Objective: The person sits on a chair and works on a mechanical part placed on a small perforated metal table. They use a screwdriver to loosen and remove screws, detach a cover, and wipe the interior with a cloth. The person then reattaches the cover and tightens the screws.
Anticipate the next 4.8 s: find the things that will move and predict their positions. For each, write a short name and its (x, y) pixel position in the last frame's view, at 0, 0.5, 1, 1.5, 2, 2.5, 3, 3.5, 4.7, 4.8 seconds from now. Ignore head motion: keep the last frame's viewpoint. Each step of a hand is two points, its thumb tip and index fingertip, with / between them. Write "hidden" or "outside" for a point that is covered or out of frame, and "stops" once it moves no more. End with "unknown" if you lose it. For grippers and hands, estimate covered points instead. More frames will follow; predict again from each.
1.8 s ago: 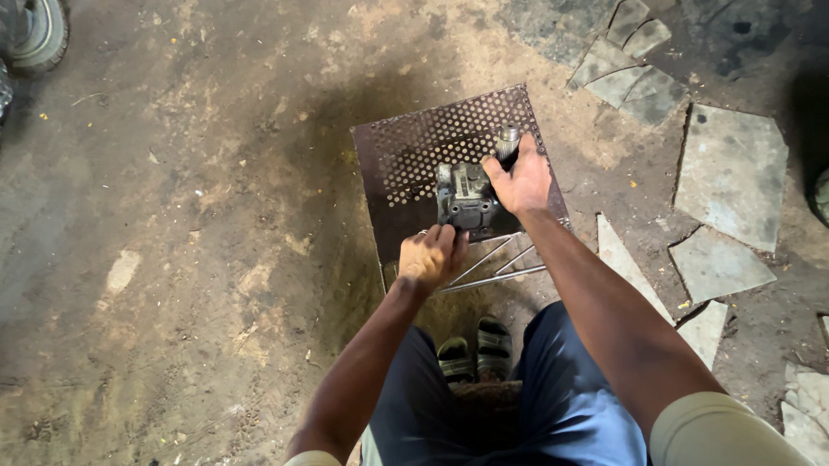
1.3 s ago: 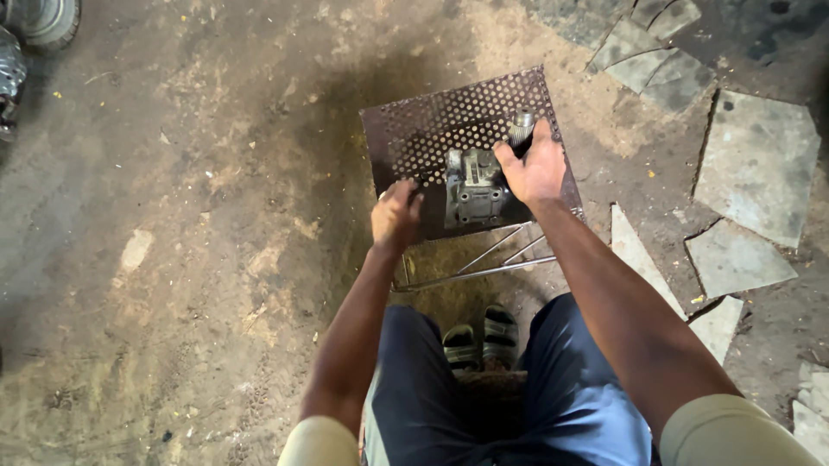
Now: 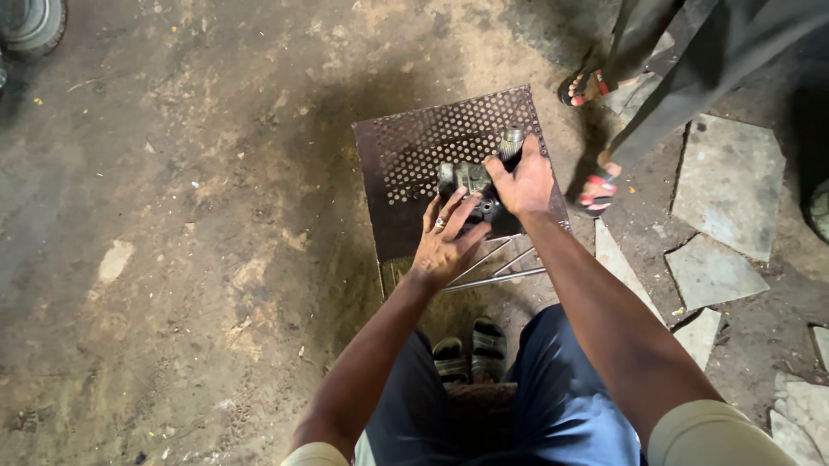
metal gearbox housing with splined shaft: (482, 188) (478, 189) (478, 190) (489, 191) (496, 195) (502, 195) (500, 201) stops
left hand: (483, 239)/(489, 226) (483, 240)/(488, 235) (489, 234)/(480, 235) (491, 226)/(477, 228) (493, 228)/(478, 232) (462, 248)/(466, 201) stops
right hand: (488, 159)/(519, 150) (488, 158)/(513, 143) (489, 159)/(515, 146) (538, 143)/(535, 135) (524, 234)/(518, 237) (488, 222)/(495, 233) (487, 235)/(496, 238) stops

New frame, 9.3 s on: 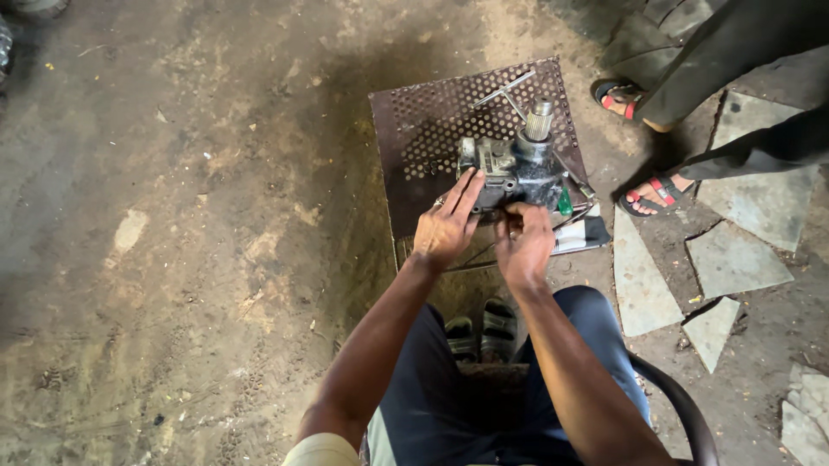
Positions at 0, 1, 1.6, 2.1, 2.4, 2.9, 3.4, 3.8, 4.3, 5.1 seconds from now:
metal gearbox housing with splined shaft: (514, 172) (503, 183) (503, 183) (503, 183) (503, 183) (503, 183) (503, 183) (503, 183) (501, 178) (487, 216)
small square metal cover plate: (492, 193) (373, 172) (398, 190) (403, 195) (404, 193) (410, 148) (426, 139) (427, 132) stops
left hand: (476, 219)/(481, 173) (386, 170)/(370, 178) (412, 198)/(378, 186) (416, 205)/(382, 187) (418, 205)/(385, 194) (425, 159)/(394, 144) (438, 155)/(410, 129) (427, 168)/(411, 156) (442, 188)/(457, 179) (477, 193)/(470, 165)
right hand: (502, 219)/(511, 206) (529, 241)/(537, 232) (442, 150)/(435, 143) (444, 157)/(440, 154) (421, 135)/(425, 127) (557, 256)/(554, 252) (555, 244)/(557, 241) (567, 177)/(580, 167) (506, 141)/(513, 119) (523, 192)/(527, 184)

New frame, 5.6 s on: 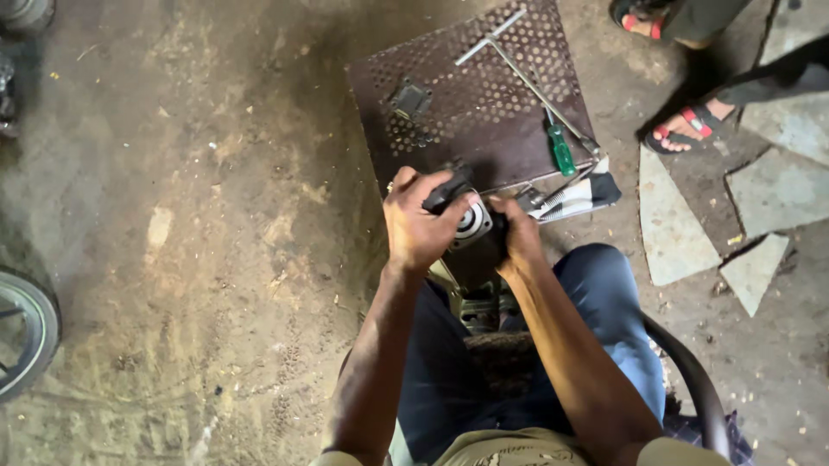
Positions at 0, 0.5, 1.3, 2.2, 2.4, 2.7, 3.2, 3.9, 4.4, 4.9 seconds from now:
metal gearbox housing with splined shaft: (469, 233) (457, 252) (430, 223) (425, 197) (428, 192) (427, 186) (445, 197) (450, 171) (451, 175) (450, 185)
left hand: (470, 197)/(449, 176) (471, 191)/(444, 178) (496, 175)/(486, 153) (483, 156)/(486, 144) (485, 152)/(488, 134) (510, 117)/(486, 106) (413, 71)/(432, 55) (400, 181)/(435, 181) (410, 189)/(429, 182) (430, 205)/(427, 190)
right hand: (496, 199)/(481, 198) (486, 219)/(463, 221) (482, 229)/(467, 216) (499, 239)/(510, 212) (509, 238)/(511, 214) (483, 202)/(503, 162) (442, 156)/(456, 137) (456, 133)/(463, 115) (478, 125)/(473, 130) (479, 132)/(468, 137)

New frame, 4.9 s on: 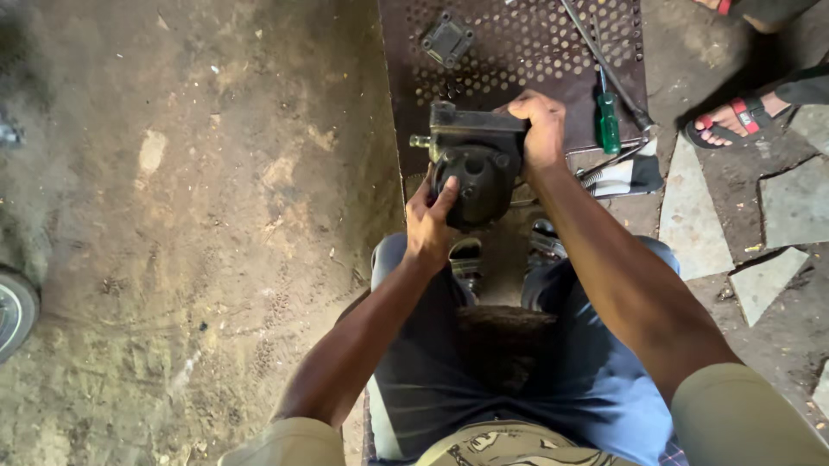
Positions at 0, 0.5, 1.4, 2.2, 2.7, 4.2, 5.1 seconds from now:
metal gearbox housing with splined shaft: (474, 166) (474, 168) (473, 178) (472, 175) (475, 174) (457, 208) (457, 208)
light blue cloth: hidden hidden hidden hidden hidden (245, 443) (576, 222)
left hand: (455, 182)/(452, 165) (454, 179)/(444, 181) (457, 162)/(450, 164) (458, 161)/(443, 161) (453, 163)/(448, 156) (399, 161)/(401, 140) (450, 191)/(413, 114)
right hand: (522, 110)/(507, 114) (504, 93)/(499, 102) (495, 175)/(504, 168) (487, 167)/(500, 170) (485, 166)/(504, 154) (417, 354)/(382, 321) (571, 246)/(591, 198)

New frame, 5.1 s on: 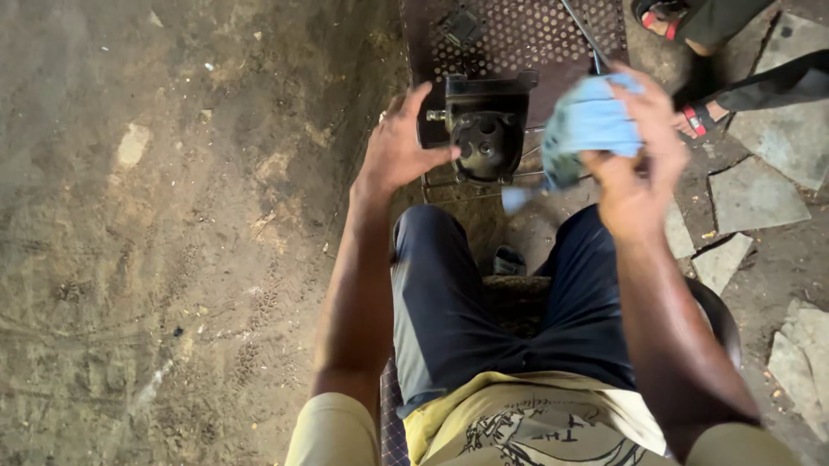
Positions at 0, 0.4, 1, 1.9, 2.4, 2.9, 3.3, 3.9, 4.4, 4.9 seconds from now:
light blue cloth: (593, 124) (512, 127) (504, 137) (491, 151) (501, 150) (514, 147) (496, 161) (492, 157) (498, 156) (547, 161)
left hand: (460, 150)/(432, 81) (461, 171)/(451, 99) (472, 169)/(456, 101) (470, 171)/(458, 108) stops
right hand: (587, 149)/(606, 99) (477, 163)/(469, 142) (471, 157)/(485, 137) (488, 158)/(481, 142) (501, 155)/(496, 138) (517, 149)/(505, 131) (474, 172)/(486, 149) (488, 158)/(491, 148) (485, 152)/(489, 143) (486, 169)/(484, 149)

